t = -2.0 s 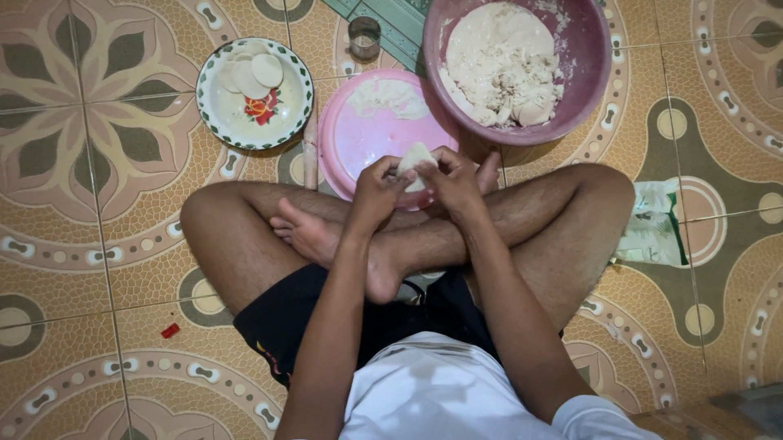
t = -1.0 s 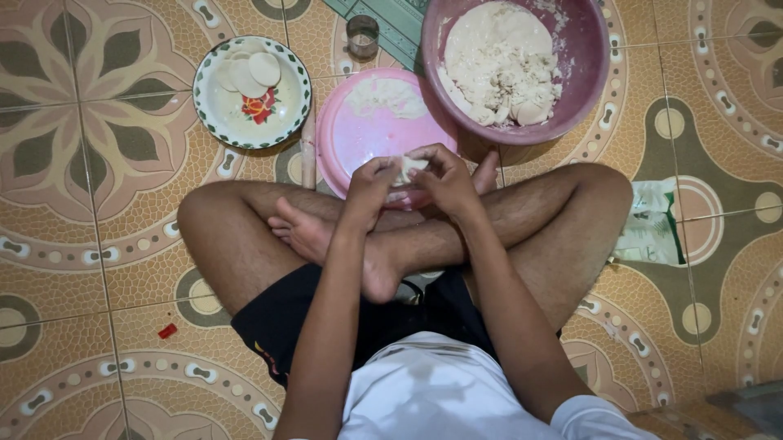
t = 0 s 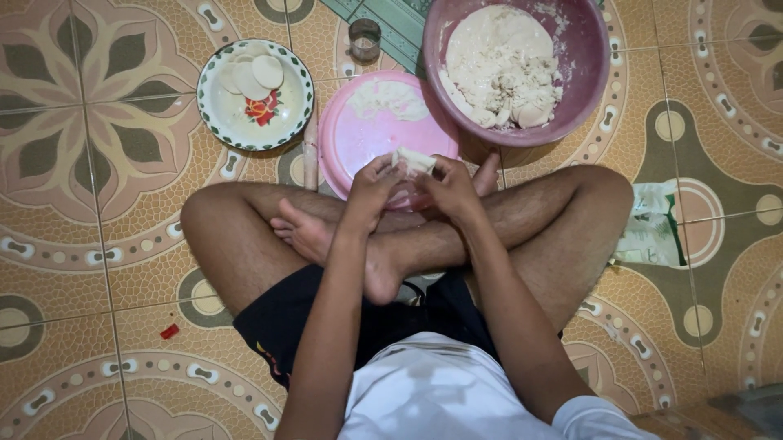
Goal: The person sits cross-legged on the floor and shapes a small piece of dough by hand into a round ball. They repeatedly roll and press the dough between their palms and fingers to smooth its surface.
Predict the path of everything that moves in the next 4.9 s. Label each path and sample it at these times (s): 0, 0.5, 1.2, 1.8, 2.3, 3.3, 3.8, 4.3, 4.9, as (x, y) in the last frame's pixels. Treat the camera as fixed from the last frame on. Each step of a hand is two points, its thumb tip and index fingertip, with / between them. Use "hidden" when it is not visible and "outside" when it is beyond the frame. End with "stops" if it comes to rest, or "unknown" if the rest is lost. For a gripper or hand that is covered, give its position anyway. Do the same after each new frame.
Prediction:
left hand: (406, 165)/(400, 153) (408, 168)/(399, 155) (406, 168)/(402, 161) (409, 161)/(404, 148) (421, 177)/(412, 154) (407, 170)/(400, 152) (397, 164)/(395, 154) (407, 164)/(398, 147) (390, 149)/(398, 146)
right hand: (408, 177)/(410, 175) (421, 164)/(419, 165) (406, 176)/(404, 165) (413, 168)/(412, 168) (426, 164)/(424, 160) (419, 166)/(421, 154) (411, 174)/(416, 149) (415, 168)/(416, 164) (417, 172)/(415, 162)

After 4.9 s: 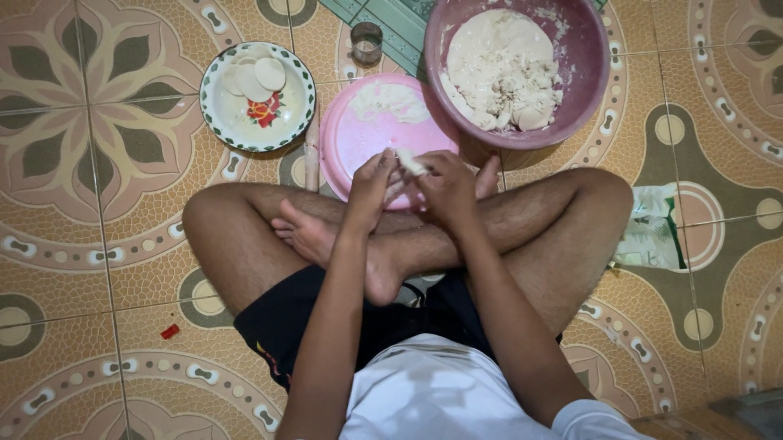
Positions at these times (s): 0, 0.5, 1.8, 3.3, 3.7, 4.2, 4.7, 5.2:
left hand: (391, 151)/(398, 148) (400, 160)/(402, 147) (404, 163)/(402, 146) (414, 170)/(413, 160) (410, 174)/(403, 148) (413, 174)/(410, 171) (407, 165)/(410, 165) (410, 184)/(407, 173)
right hand: (417, 174)/(415, 163) (406, 175)/(425, 144) (406, 173)/(406, 161) (419, 163)/(418, 157) (420, 164)/(419, 162) (416, 167)/(417, 171) (412, 169)/(412, 165) (423, 163)/(419, 163)

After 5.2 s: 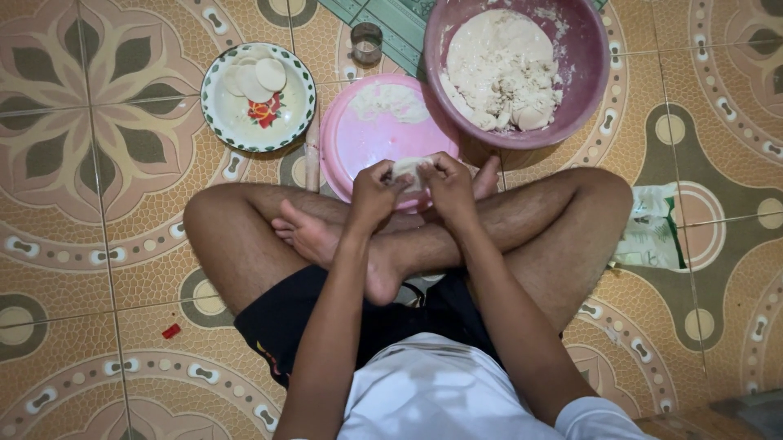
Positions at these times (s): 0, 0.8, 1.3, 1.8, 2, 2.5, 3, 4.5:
left hand: (410, 184)/(407, 174) (409, 171)/(409, 162) (408, 171)/(408, 162) (403, 167)/(397, 149) (409, 169)/(407, 157) (410, 174)/(407, 155) (405, 172)/(407, 164) (408, 175)/(412, 171)

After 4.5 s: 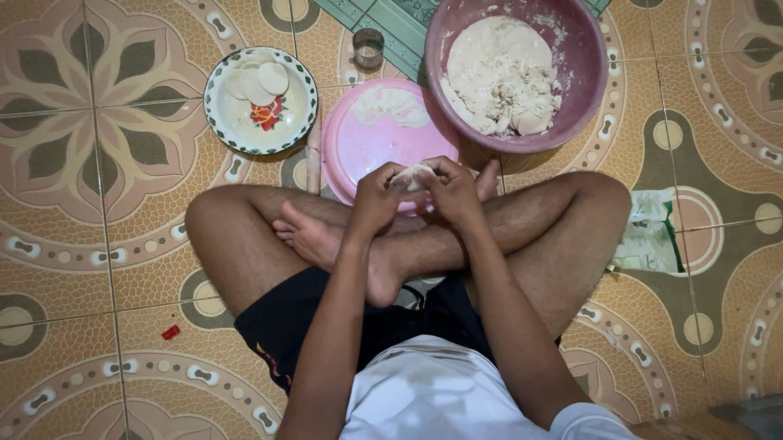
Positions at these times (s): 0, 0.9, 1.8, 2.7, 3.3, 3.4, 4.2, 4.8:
left hand: (409, 179)/(413, 175) (405, 173)/(405, 166) (410, 184)/(406, 168) (400, 178)/(400, 159) (388, 163)/(396, 157) (394, 163)/(399, 162) (408, 179)/(396, 170) (393, 163)/(399, 155)
right hand: (418, 172)/(417, 166) (413, 178)/(421, 163) (419, 179)/(424, 152) (423, 175)/(422, 153) (419, 182)/(420, 170) (420, 175)/(421, 156) (418, 179)/(421, 160) (414, 180)/(414, 155)

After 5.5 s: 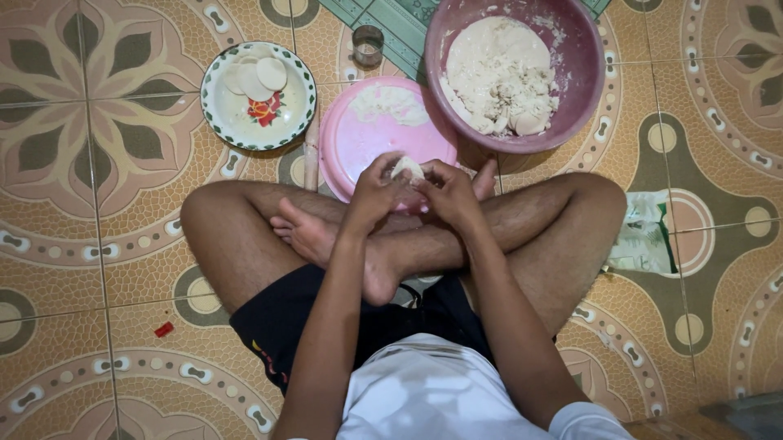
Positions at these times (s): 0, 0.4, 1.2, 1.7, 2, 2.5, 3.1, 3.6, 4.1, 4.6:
small piece of white dough: (407, 169) (406, 170) (412, 169) (412, 173) (419, 171) (424, 170) (424, 166) (411, 163) (419, 170) (407, 170)
left hand: (415, 175)/(408, 155) (410, 171)/(408, 160) (407, 179)/(408, 173) (407, 175)/(408, 168) (424, 184)/(422, 171) (422, 184)/(421, 171) (423, 187)/(417, 168) (402, 167)/(391, 147) (416, 178)/(407, 151) (405, 180)/(406, 159)
right hand: (414, 181)/(411, 170) (410, 181)/(408, 173) (414, 172)/(417, 161) (411, 178)/(411, 170) (425, 166)/(423, 168) (423, 168)/(427, 165) (425, 165)/(426, 165) (416, 172)/(416, 176) (424, 166)/(430, 164) (418, 172)/(422, 164)

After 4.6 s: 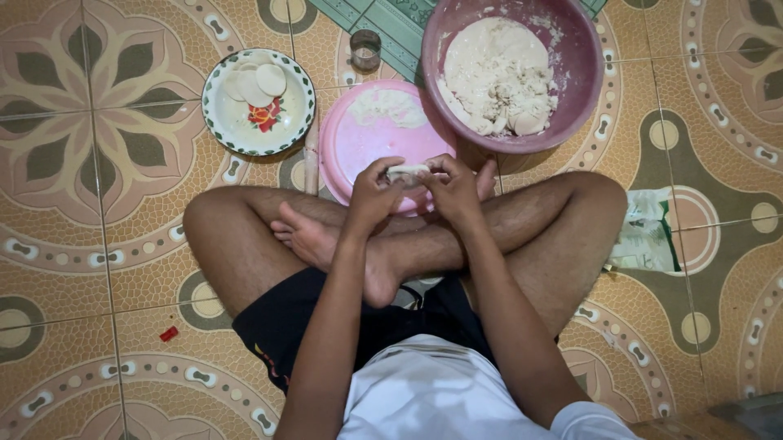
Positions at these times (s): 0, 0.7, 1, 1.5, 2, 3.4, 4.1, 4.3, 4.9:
left hand: (406, 181)/(406, 161) (411, 174)/(408, 156) (412, 177)/(407, 162) (410, 179)/(412, 164) (407, 174)/(397, 149) (413, 174)/(411, 162) (409, 176)/(405, 164) (395, 171)/(391, 155) (395, 170)/(397, 165)
right hand: (418, 174)/(423, 165) (426, 168)/(427, 167) (417, 173)/(419, 174) (418, 174)/(419, 174) (422, 171)/(420, 169) (421, 171)/(422, 170) (413, 178)/(417, 157) (410, 181)/(412, 154) (426, 180)/(415, 173)

